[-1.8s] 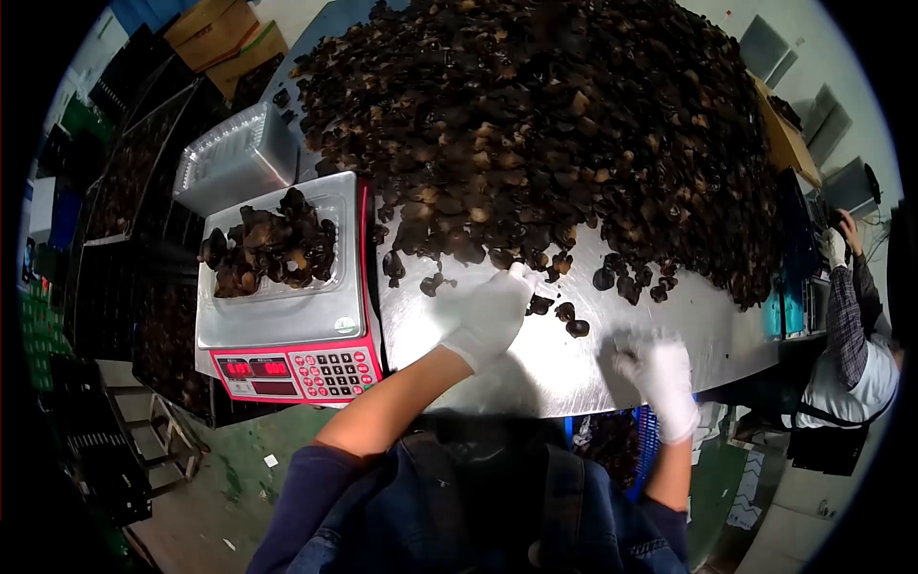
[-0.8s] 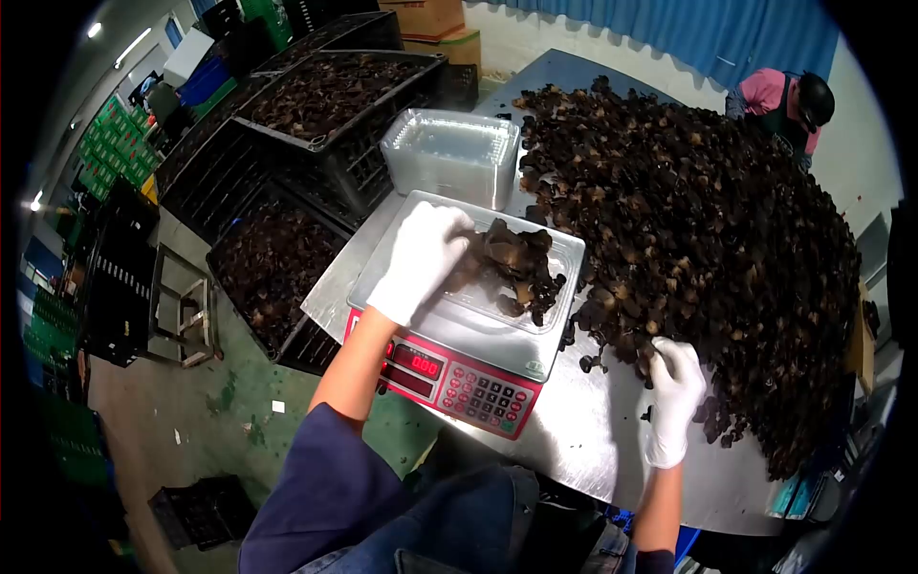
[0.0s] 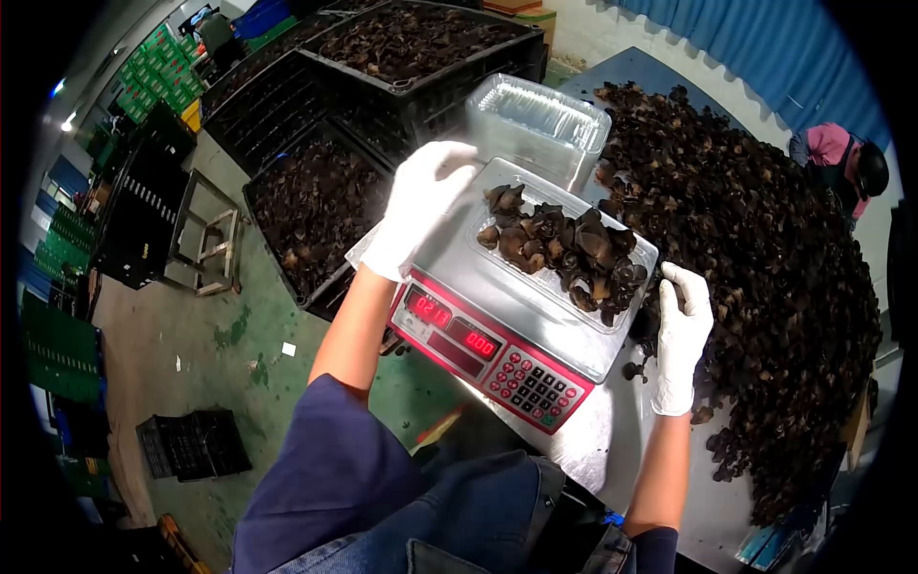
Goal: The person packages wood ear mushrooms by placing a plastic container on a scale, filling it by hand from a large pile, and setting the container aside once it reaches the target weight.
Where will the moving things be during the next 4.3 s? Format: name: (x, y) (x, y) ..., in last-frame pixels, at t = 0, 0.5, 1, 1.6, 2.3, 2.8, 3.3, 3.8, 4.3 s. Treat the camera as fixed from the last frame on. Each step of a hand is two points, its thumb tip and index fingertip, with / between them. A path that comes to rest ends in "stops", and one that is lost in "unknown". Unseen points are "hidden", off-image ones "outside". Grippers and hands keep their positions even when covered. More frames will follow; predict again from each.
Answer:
clear plastic container: (564, 253) (564, 253) (564, 253) (575, 263) (696, 436) (714, 551) (714, 548) (736, 541) (736, 541)
large wood ear mushroom piece: hidden hidden (645, 250) (633, 381) (633, 381) (633, 381) (633, 381) (633, 381) (647, 376)
left hand: (465, 170)/(469, 153) (514, 208)/(511, 182) (484, 205)/(484, 177) (509, 207)/(499, 185) (683, 399)/(694, 356) (526, 110)/(539, 93) (513, 108)/(510, 107) (538, 129)/(543, 129) (550, 113)/(557, 113)
right hand: (666, 284)/(665, 268) (651, 280)/(671, 250) (663, 273)/(664, 239) (666, 327)/(675, 309) (739, 475)/(735, 459) outside/(728, 571) outside (699, 495)/(708, 486) (641, 391)/(666, 366)

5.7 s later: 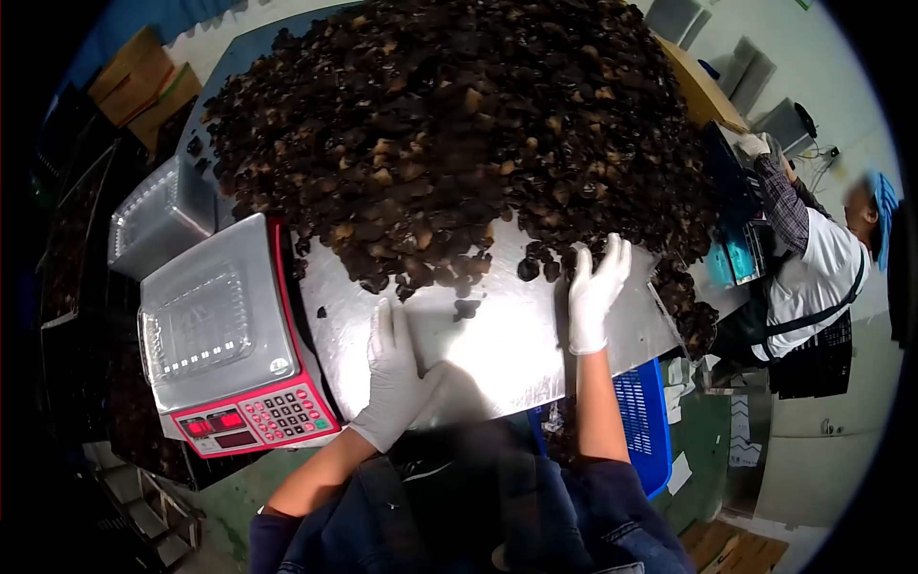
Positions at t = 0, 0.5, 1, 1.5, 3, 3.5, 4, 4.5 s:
left hand: (442, 365)/(396, 305) (457, 358)/(395, 301) (455, 358)/(396, 301) (455, 350)/(399, 293) (455, 355)/(470, 331) (472, 301)/(482, 271) (499, 329)/(500, 300) (452, 393)/(436, 330)
right hand: (580, 250)/(602, 232) (432, 275)/(450, 235) (586, 251)/(592, 231) (614, 348)/(617, 327) (534, 283)/(534, 264) (574, 265)/(575, 244) (557, 254)/(560, 232) (567, 290)/(574, 264)

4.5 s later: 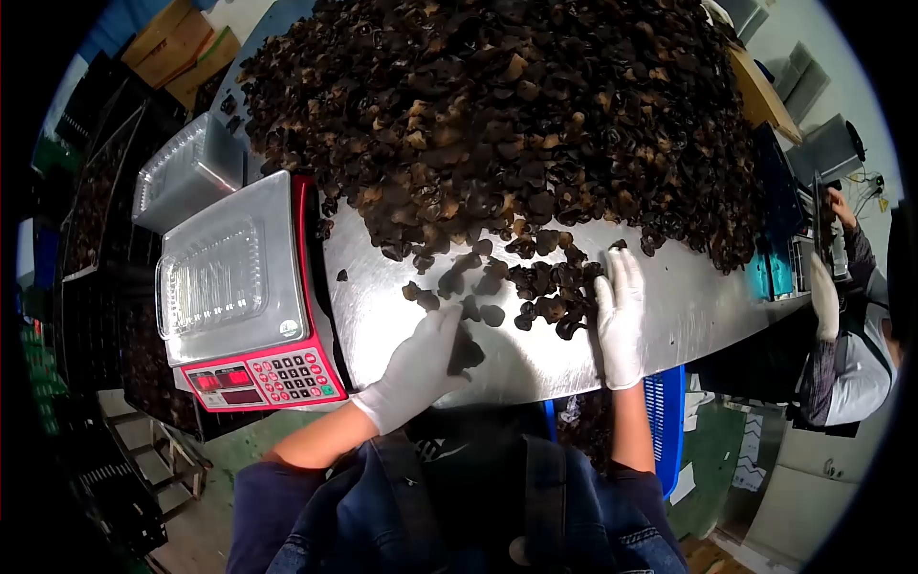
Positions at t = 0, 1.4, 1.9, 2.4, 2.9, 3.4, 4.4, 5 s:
handful of wood ear mushrooms: (556, 293) (555, 269) (510, 248) (201, 277) (212, 268) stops
left hand: (467, 374)/(457, 306) (537, 287)/(545, 232) (474, 269)/(470, 225) (203, 308)/(185, 259) (202, 318)/(164, 255) (242, 314)/(209, 259) (449, 233)/(458, 199) (479, 252)/(482, 233)
right hand: (602, 279)/(612, 252) (549, 295)/(559, 243) (499, 266)/(489, 229) (209, 297)/(185, 251) (228, 272)/(206, 223) (477, 237)/(471, 197) (482, 229)/(481, 185) (565, 248)/(581, 216)

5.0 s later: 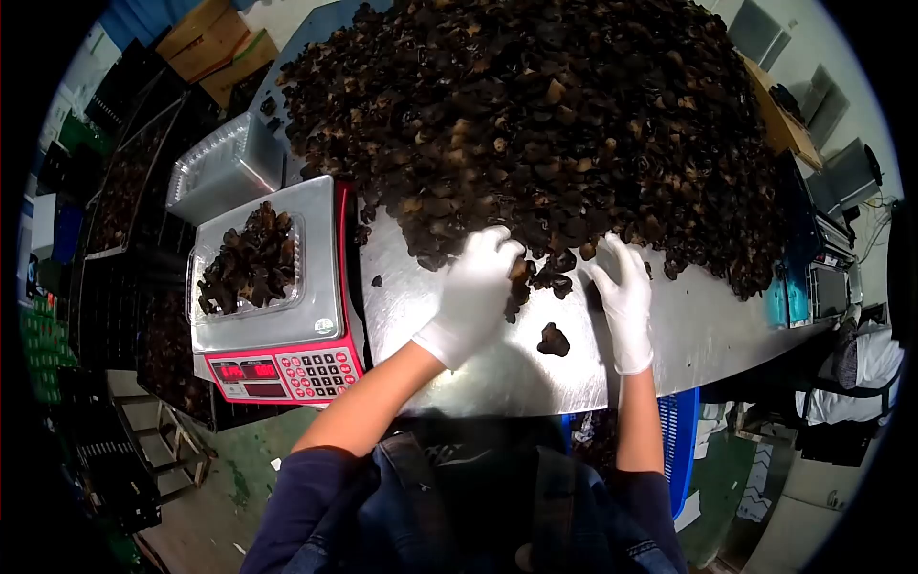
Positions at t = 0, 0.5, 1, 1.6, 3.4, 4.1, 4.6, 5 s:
small bunch of wood ear mushrooms: hidden (600, 281) (607, 291) (709, 313) hidden (585, 327) (585, 326) (594, 321)
left hand: (513, 267)/(517, 249) (539, 255)/(536, 223) (546, 174)/(546, 173) (628, 374)/(642, 355) (617, 307)/(638, 290) (531, 176)/(531, 177) (657, 442)/(662, 432) outside
right hand: (593, 268)/(610, 238) (612, 263)/(613, 252) (598, 295)/(607, 278) (713, 309)/(706, 295) (577, 326)/(588, 307) (570, 329)/(584, 309) (572, 329)/(585, 310) (591, 332)/(589, 310)

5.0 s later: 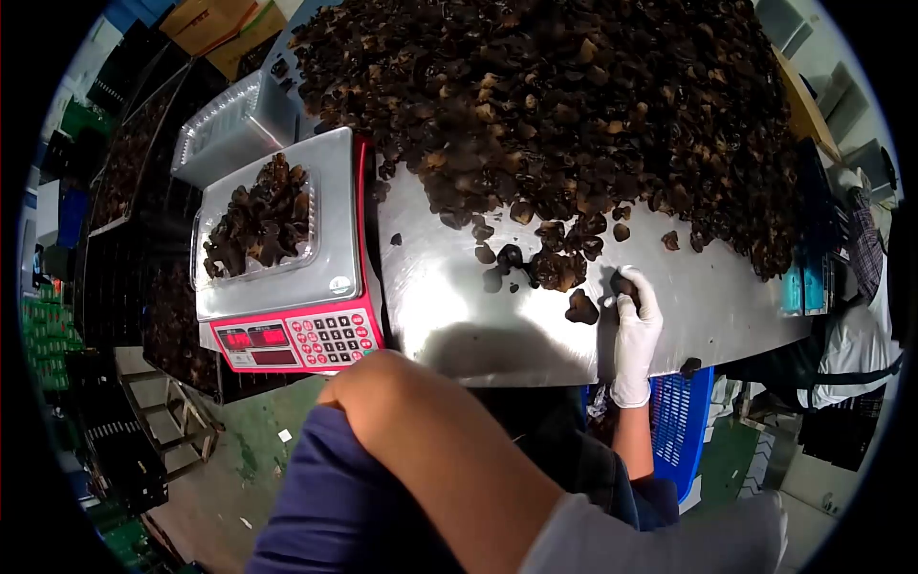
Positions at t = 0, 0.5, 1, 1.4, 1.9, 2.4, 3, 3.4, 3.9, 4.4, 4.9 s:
clear plastic container: (260, 224) (260, 224) (260, 224) (260, 224) (260, 224) (260, 224) (260, 224) (260, 224) (260, 224) (269, 223) (347, 217)
handful of wood ear mushrooms: (559, 263) (575, 270) (588, 244) (602, 216) (423, 174) (226, 227) (219, 238) hidden hidden hidden hidden
small bunch of wood ear mushrooms: (624, 287) (591, 290) hidden hidden hidden hidden hidden hidden hidden hidden hidden
left hand: outside (561, 293)/(556, 210) (570, 291)/(569, 207) (581, 241)/(579, 198) (394, 217)/(383, 150) (238, 244)/(208, 208) (239, 275)/(184, 207) (246, 260)/(188, 208) (204, 273)/(163, 229) (183, 240)/(183, 231) (262, 226)/(241, 206)
right hand: (621, 299)/(620, 275) (586, 294)/(594, 269) (580, 281)/(602, 212) (597, 237)/(603, 189) (435, 193)/(418, 137) (242, 230)/(234, 197) (462, 261)/(446, 186) (247, 221)/(251, 163) (254, 193)/(254, 154) (322, 165)/(334, 136) (395, 168)/(402, 157)

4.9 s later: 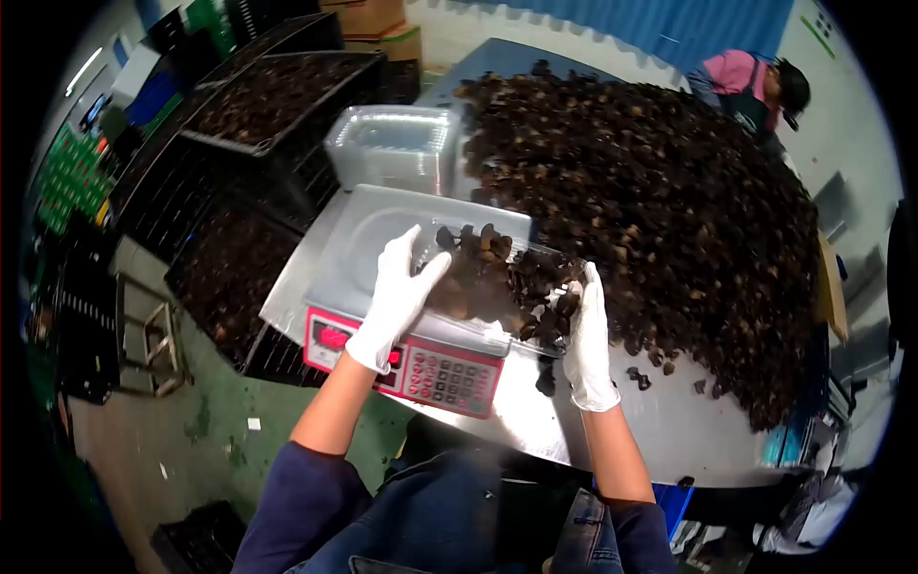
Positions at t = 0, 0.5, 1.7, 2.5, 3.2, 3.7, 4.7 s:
clear plastic container: (499, 287) (689, 408) (745, 455) (745, 455) hidden hidden hidden
clear plastic container: hidden hidden (444, 157) (431, 262) stops
left hand: (441, 260)/(415, 228) (540, 222)/(535, 185) (416, 182)/(435, 171) (570, 413)/(570, 352) (627, 361)/(640, 322) (644, 323)/(661, 304) (654, 393)/(667, 336)
right hand: (592, 282)/(577, 268) (744, 444)/(742, 428) (682, 462)/(688, 454) (631, 385)/(639, 373) (663, 352)/(669, 331) (674, 392)/(685, 378) (672, 368)/(683, 351)

